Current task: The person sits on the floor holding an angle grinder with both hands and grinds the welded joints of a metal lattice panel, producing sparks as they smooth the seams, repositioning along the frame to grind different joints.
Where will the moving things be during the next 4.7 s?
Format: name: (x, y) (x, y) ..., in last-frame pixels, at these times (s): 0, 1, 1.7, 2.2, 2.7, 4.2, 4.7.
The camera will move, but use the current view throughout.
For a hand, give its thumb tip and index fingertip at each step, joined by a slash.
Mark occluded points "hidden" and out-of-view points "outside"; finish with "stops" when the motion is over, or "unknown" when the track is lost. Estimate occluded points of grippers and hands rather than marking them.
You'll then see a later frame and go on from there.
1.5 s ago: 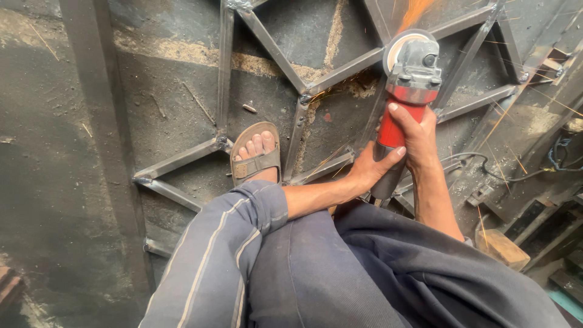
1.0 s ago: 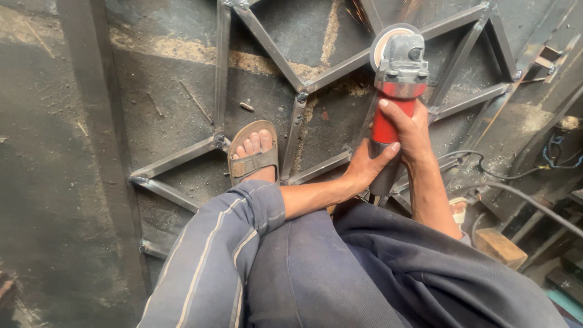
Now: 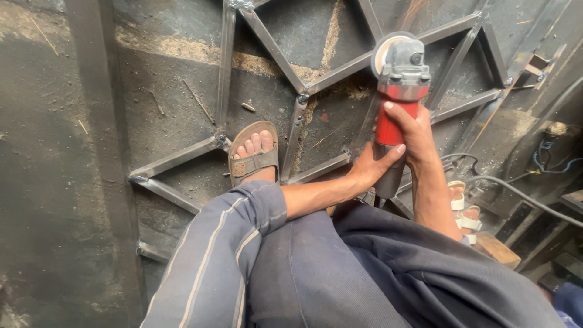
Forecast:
red angle grinder: (397, 111) (412, 118) (414, 107) (411, 107) (405, 108) (408, 137) (395, 140)
left hand: (403, 149)/(390, 149) (416, 154)/(404, 138) (408, 136)/(388, 137) (405, 137)/(384, 140) (400, 138)/(383, 142) (405, 165)/(380, 146) (398, 164)/(374, 146)
right hand: (390, 105)/(388, 99) (408, 106)/(398, 102) (400, 99)/(403, 90) (398, 104)/(402, 95) (392, 105)/(398, 94) (408, 130)/(397, 125) (397, 133)/(386, 125)

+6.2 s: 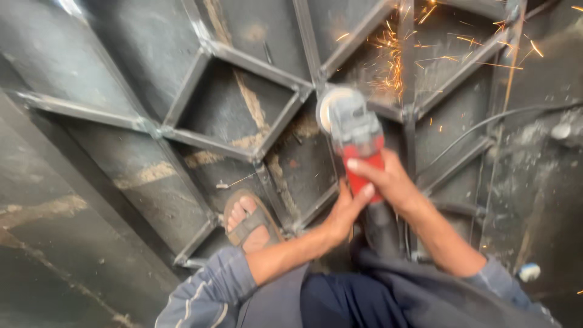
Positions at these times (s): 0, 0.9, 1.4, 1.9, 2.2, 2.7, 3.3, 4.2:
red angle grinder: (362, 162) (343, 168) (343, 168) (341, 149) (363, 147) (379, 109) (389, 98) (390, 97)
left hand: (367, 185)/(355, 166) (347, 188)/(334, 170) (350, 190)/(338, 172) (348, 180)/(337, 164) (365, 172)/(355, 157) (377, 134)/(373, 124) (392, 123)/(386, 113) (397, 123)/(390, 123)
right hand: (353, 163)/(345, 147) (331, 168)/(325, 153) (336, 167)/(330, 152) (336, 155)/(331, 143) (353, 147)/(350, 136) (357, 114)/(364, 98) (364, 104)/(374, 85) (356, 114)/(368, 93)

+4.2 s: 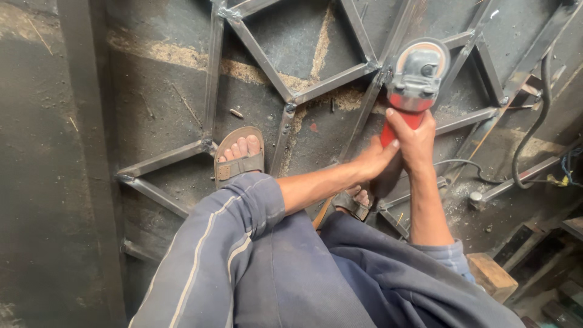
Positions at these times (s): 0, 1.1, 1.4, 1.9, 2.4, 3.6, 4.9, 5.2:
red angle grinder: (406, 117) (412, 117) (409, 132) (402, 131) (397, 140) (394, 158) (400, 190) (410, 189)
left hand: (396, 140)/(380, 141) (406, 146)/(385, 146) (404, 158)/(382, 156) (401, 156)/(376, 154) (401, 168)/(373, 144) (379, 184)/(365, 166) (393, 215)/(372, 200) (419, 219)/(393, 203)
right hand: (389, 113)/(399, 103) (396, 119)/(403, 108) (395, 131)/(399, 121) (390, 129)/(395, 119) (397, 135)/(388, 126) (392, 154)/(385, 141) (399, 189)/(394, 178) (407, 190)/(403, 178)

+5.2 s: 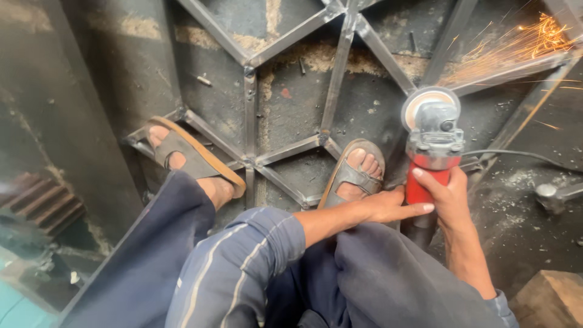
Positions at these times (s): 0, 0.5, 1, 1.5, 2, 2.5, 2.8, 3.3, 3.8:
red angle grinder: (430, 171) (419, 135) (311, 144) (316, 168) (313, 174) (318, 164) (303, 171) (299, 167) (305, 164)
left hand: (431, 209)/(414, 187) (291, 253)/(271, 224) (282, 229)/(296, 220) (307, 225)/(327, 209) (304, 199)/(317, 185) (315, 193)/(327, 191) (301, 197)/(316, 192) (302, 195)/(318, 194) (307, 193)/(322, 186)
right hand: (419, 171)/(422, 156) (400, 135)/(403, 121) (300, 161)/(309, 134) (301, 178)/(315, 162) (301, 183)/(311, 163) (300, 175)/(307, 160) (287, 179)/(294, 164) (281, 175)/(290, 160) (284, 173)/(293, 158)

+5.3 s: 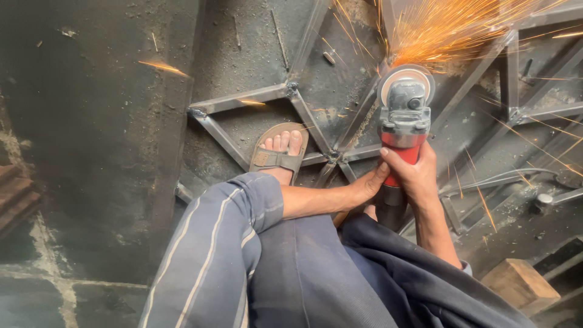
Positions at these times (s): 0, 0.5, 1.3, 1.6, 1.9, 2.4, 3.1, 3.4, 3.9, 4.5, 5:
red angle grinder: (401, 148) (401, 147) (400, 142) (394, 149) (388, 145) (384, 162) (383, 141) (369, 143) (367, 139) (367, 138) (372, 154)
left hand: (382, 165)/(398, 165) (381, 164)/(402, 167) (379, 161)/(400, 162) (375, 168)/(393, 169) (375, 165)/(392, 170) (385, 184)/(384, 184) (377, 166)/(383, 166) (365, 165)/(367, 151) (364, 159)/(366, 147) (362, 155)/(366, 151) (374, 144)/(377, 148)
right hand: (386, 151)/(396, 137) (385, 151)/(395, 134) (383, 147)/(393, 134) (378, 153)/(386, 138) (375, 153)/(379, 140) (384, 167)/(376, 151) (380, 148)/(376, 134) (365, 149)/(365, 133) (362, 143)/(356, 136) (363, 135)/(359, 122) (386, 134)/(385, 122)

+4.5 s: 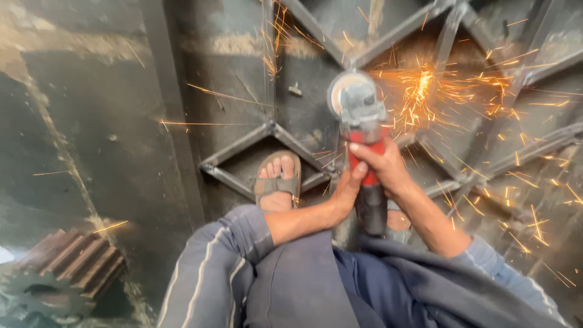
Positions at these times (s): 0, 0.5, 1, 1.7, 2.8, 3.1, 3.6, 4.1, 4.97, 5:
red angle grinder: (365, 146) (372, 160) (371, 166) (357, 146) (353, 151) (346, 156) (348, 157) (351, 145) (414, 102) (415, 102)
left hand: (362, 163)/(376, 157) (368, 149)/(383, 151) (369, 151)/(386, 160) (351, 161)/(367, 156) (346, 169)/(366, 172) (336, 174)/(357, 171) (339, 173)/(359, 167) (341, 161)/(363, 163) (398, 123)/(422, 119) (400, 122)/(425, 118)
right hand: (354, 144)/(351, 133) (370, 138)/(371, 126) (367, 137)/(367, 124) (347, 145)/(346, 137) (344, 151)/(341, 139) (335, 155)/(335, 146) (341, 154)/(338, 140) (342, 143)/(339, 134) (387, 104)/(399, 93) (389, 103)/(400, 91)

